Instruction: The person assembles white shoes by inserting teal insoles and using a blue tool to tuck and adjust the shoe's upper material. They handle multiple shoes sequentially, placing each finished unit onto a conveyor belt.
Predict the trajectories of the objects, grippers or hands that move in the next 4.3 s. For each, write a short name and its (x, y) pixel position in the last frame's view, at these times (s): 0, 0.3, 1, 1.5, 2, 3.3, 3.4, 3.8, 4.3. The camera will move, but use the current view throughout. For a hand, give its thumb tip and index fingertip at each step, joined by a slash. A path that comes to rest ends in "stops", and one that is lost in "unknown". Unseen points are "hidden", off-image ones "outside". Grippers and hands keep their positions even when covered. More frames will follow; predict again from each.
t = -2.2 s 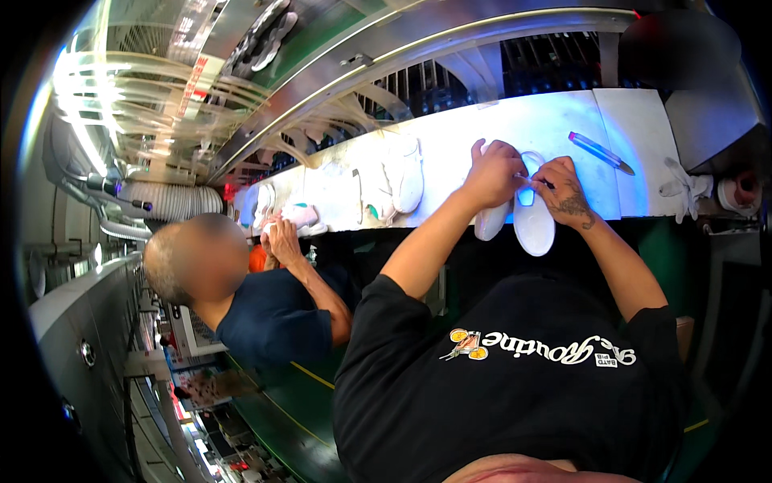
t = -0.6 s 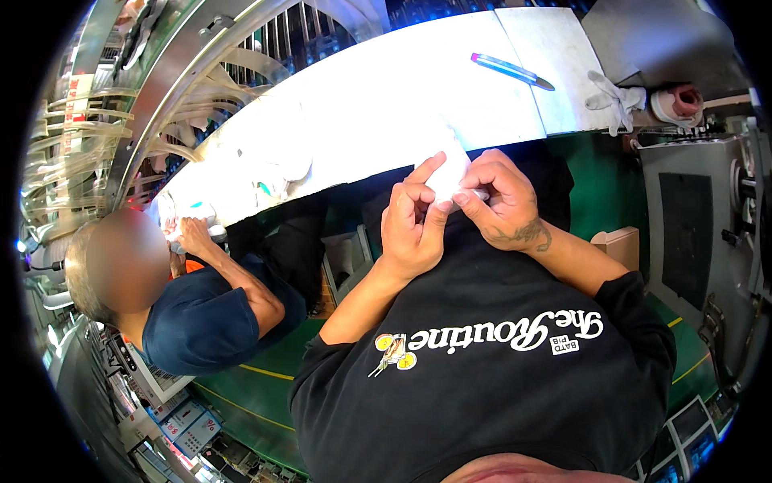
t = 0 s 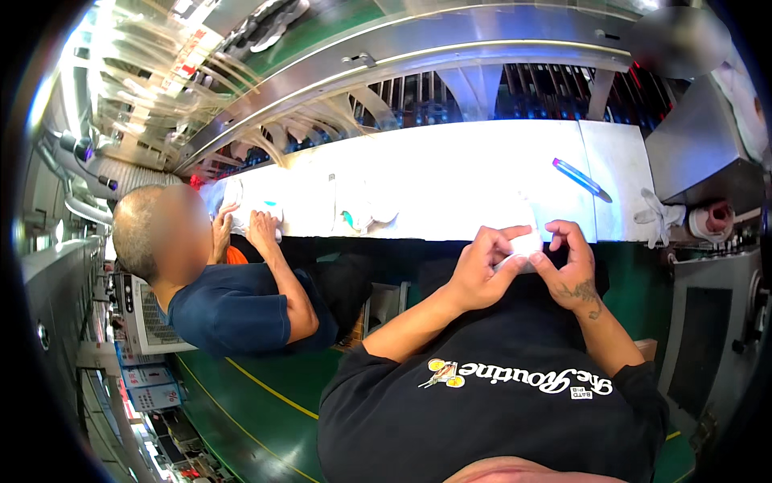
white sneaker with teal last: (522, 237) (542, 238) (541, 239) (541, 239) (546, 230) (572, 235) (570, 234) (516, 232) (518, 237)
left hand: (519, 263)/(505, 251) (538, 267)/(531, 238) (530, 272)/(517, 249) (537, 278)/(517, 256) (542, 268)/(525, 245) (564, 265)/(575, 214) (564, 264)/(573, 213) (520, 250)/(525, 217) (524, 275)/(521, 238)
right hand: (533, 257)/(546, 230) (555, 242)/(553, 226) (542, 278)/(547, 244) (548, 278)/(550, 245) (552, 257)/(559, 234) (569, 266)/(583, 232) (568, 263)/(582, 231) (533, 258)/(542, 228) (513, 282)/(529, 270)

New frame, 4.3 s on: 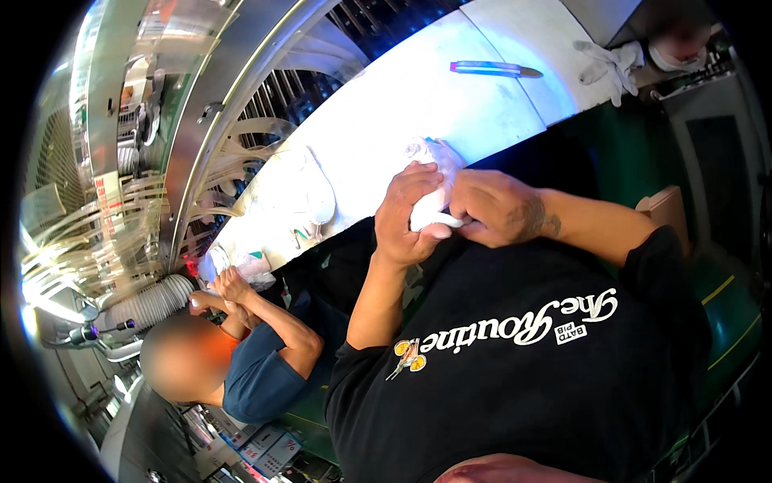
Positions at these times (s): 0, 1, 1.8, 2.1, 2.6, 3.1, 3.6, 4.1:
white sneaker with teal last: (434, 184) (410, 178) (395, 166) (395, 160) (435, 142) (433, 151) (429, 165) (425, 174)
left hand: (458, 225)/(438, 183) (424, 205)/(395, 188) (407, 191)/(370, 166) (404, 174)/(367, 159) (403, 144)/(384, 147) (427, 172)/(405, 146) (417, 210)/(417, 169) (418, 215)/(418, 170)
right hand: (458, 229)/(464, 214) (424, 216)/(430, 173) (417, 185)/(418, 164) (409, 169)/(410, 142) (451, 121)/(441, 95) (422, 104)/(420, 102) (399, 121)/(404, 118) (390, 143)/(397, 136)

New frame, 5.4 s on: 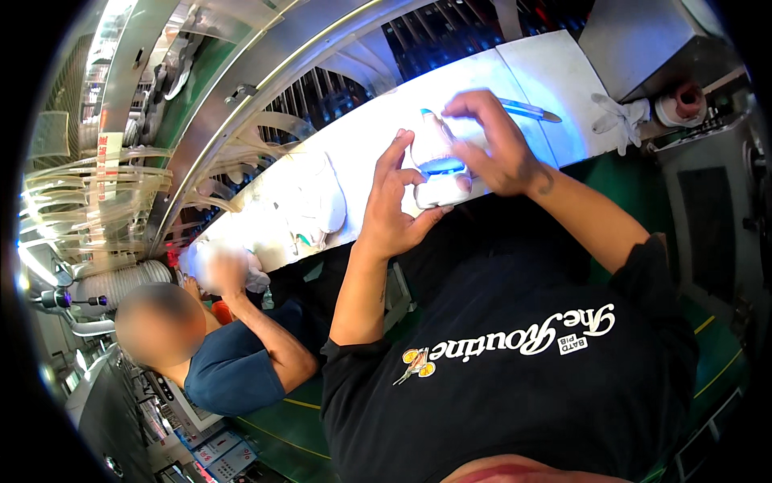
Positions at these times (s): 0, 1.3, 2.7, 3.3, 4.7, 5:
white sneaker with teal last: (439, 163) (448, 184) (463, 221) (469, 230) (413, 232) (417, 235)
left hand: (447, 207)/(424, 182) (441, 225)/(432, 203) (477, 244)/(451, 227) (483, 258)/(452, 194) (431, 261)/(412, 209) (443, 268)/(410, 214)
right hand: (451, 159)/(449, 118) (422, 164)/(406, 120) (474, 242)/(471, 208) (485, 258)/(460, 195) (450, 249)/(427, 224) (447, 251)/(442, 239)

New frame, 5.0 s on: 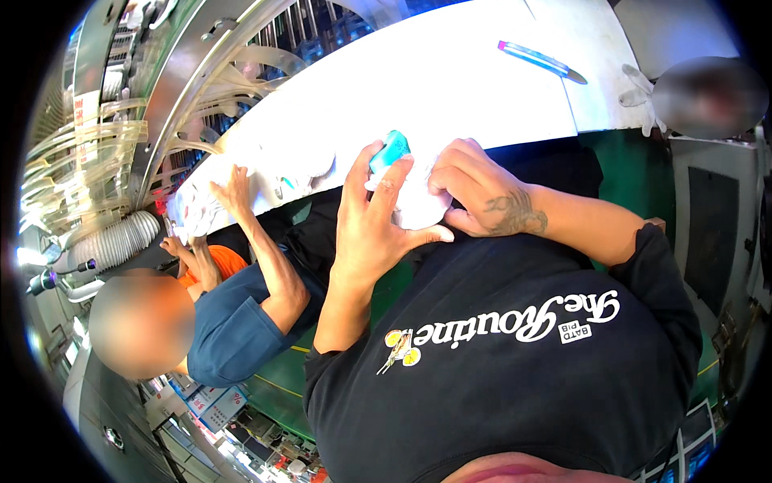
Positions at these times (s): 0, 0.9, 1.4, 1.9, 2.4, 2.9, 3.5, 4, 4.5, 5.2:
white sneaker with teal last: (413, 186) (386, 177) (393, 173) (399, 175) (407, 164) (478, 124) (459, 89) (465, 96) (464, 105) (470, 115)
blue knife-like tool: (542, 62) (542, 62) (542, 62) (542, 62) (542, 62) (542, 62) (534, 48) (529, 35) (512, 74) (558, 83)
left hand: (439, 225)/(407, 161) (407, 206)/(375, 160) (399, 204)/(375, 161) (403, 206)/(386, 164) (418, 199)/(397, 155) (470, 141)/(459, 79) (460, 113)/(460, 64) (477, 123)/(457, 75) (473, 140)/(453, 81) (458, 145)/(461, 101)
right hand: (445, 207)/(442, 194) (421, 184)/(430, 170) (424, 186)/(415, 125) (415, 188)/(412, 130) (421, 187)/(422, 123) (468, 101)/(453, 77) (542, 64)/(544, 44) (517, 49)/(511, 11) (503, 44)/(505, 65) (540, 70)/(545, 80)

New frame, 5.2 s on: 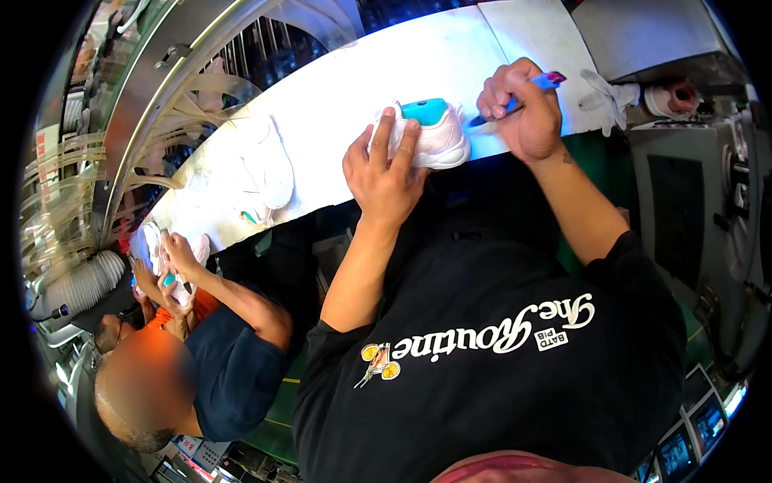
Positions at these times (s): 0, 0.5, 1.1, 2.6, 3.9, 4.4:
white sneaker with teal last: (427, 136) (420, 129) (425, 141) (385, 164) (418, 130) (414, 139)
blue knife-like tool: (516, 99) (449, 125) (479, 105) (479, 84) stops
left hand: (416, 167)/(418, 124) (418, 161)/(419, 117) (448, 161)/(423, 119) (422, 199)/(365, 148) (429, 158)/(398, 112) (411, 170)/(368, 130)
right hand: (498, 86)/(502, 96) (418, 159)/(428, 97) (457, 74)/(463, 106) (444, 144)/(427, 79) (417, 155)/(433, 91) (422, 163)/(441, 94)

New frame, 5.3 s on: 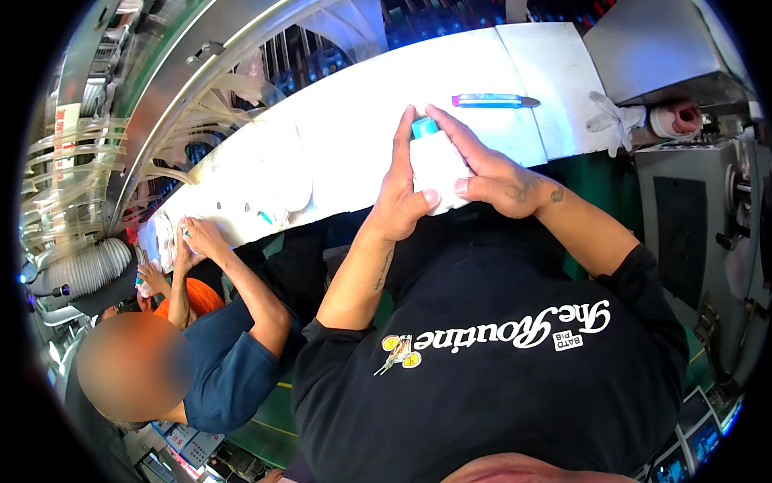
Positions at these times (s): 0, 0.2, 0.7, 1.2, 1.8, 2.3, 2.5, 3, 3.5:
white sneaker with teal last: (437, 167) (439, 179) (370, 200) (356, 136) (452, 126) hidden hidden hidden hidden
blue knife-like tool: (495, 101) (495, 101) (495, 101) (500, 112) (502, 118) stops
white sneaker with green last: hidden hidden hidden hidden hidden hidden hidden (258, 94) (327, 148)
left hand: (439, 193)/(414, 110) (438, 204)/(417, 117) (363, 191)/(354, 175) (335, 152)/(337, 148) (418, 179)/(404, 143) (367, 154)/(350, 148) (358, 126)/(340, 118) (265, 75)/(246, 74) (322, 129)/(294, 123)
right hand: (457, 185)/(433, 111) (453, 207)/(418, 120) (393, 191)/(388, 139) (505, 124)/(510, 107) (447, 154)/(464, 107) unknown

